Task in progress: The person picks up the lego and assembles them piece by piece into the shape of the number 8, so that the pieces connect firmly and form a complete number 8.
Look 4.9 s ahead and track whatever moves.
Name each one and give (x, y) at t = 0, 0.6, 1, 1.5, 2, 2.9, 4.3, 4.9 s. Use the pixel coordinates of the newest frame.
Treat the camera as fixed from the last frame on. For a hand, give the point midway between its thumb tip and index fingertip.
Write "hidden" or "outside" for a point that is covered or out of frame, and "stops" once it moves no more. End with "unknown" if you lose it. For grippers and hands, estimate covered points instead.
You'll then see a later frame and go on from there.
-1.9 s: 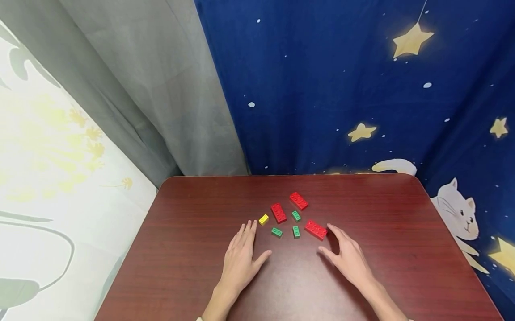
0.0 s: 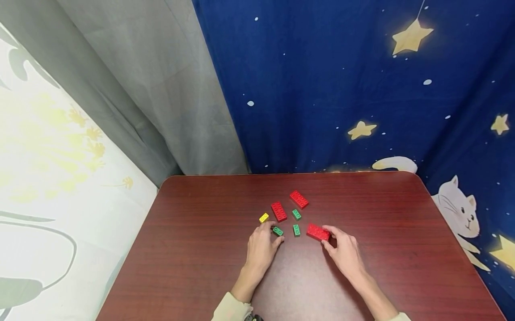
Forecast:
large red lego brick: (318, 233) (313, 242) (305, 246) (297, 251) (294, 252) (295, 252) (295, 251) hidden
small green lego brick: (278, 231) (277, 232) (274, 234) (277, 240) (280, 246) (283, 248) stops
left hand: (276, 232) (274, 232) (272, 233) (275, 240) (278, 246) (281, 249) stops
right hand: (319, 236) (315, 243) (306, 246) (298, 251) (295, 251) stops

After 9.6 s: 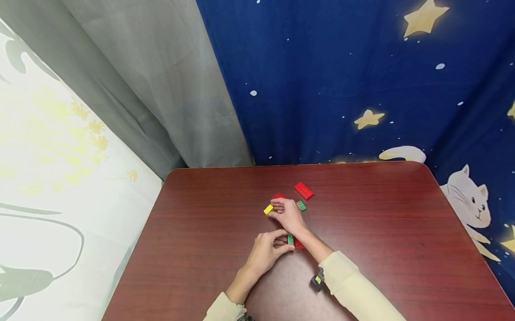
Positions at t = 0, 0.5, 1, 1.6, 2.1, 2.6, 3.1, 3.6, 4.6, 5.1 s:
small yellow lego brick: (269, 210) (268, 210) (270, 208) (278, 201) (288, 207) (303, 220) (310, 233) (309, 239) stops
right hand: (265, 208) (262, 209) (264, 207) (273, 202) (282, 208) (297, 220) (304, 234) (304, 242) (302, 242) (300, 239)

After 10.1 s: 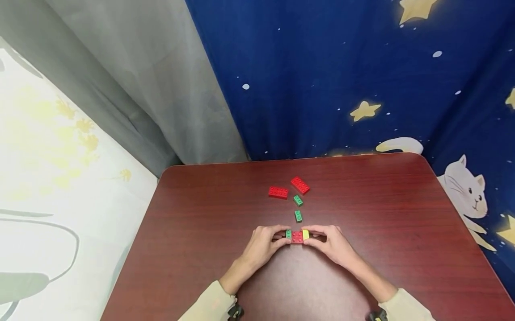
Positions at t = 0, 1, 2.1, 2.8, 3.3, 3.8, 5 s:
large red lego brick: (278, 193) (278, 193) (278, 193) (279, 192) (278, 193) (279, 196) (294, 217)
left hand: (287, 236) (288, 237) (268, 187) (269, 189) (269, 190) (269, 194) (282, 215)

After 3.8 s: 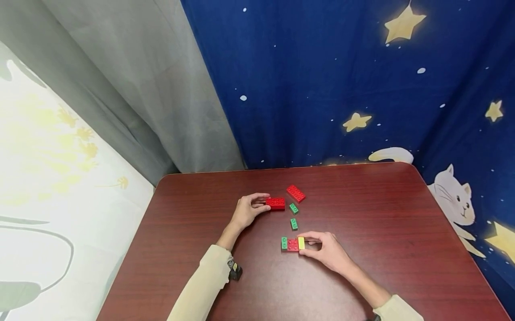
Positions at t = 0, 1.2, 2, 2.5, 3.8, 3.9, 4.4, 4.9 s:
large red lego brick: (275, 204) (289, 224) (293, 241) stops
left hand: (265, 202) (278, 223) (282, 241) stops

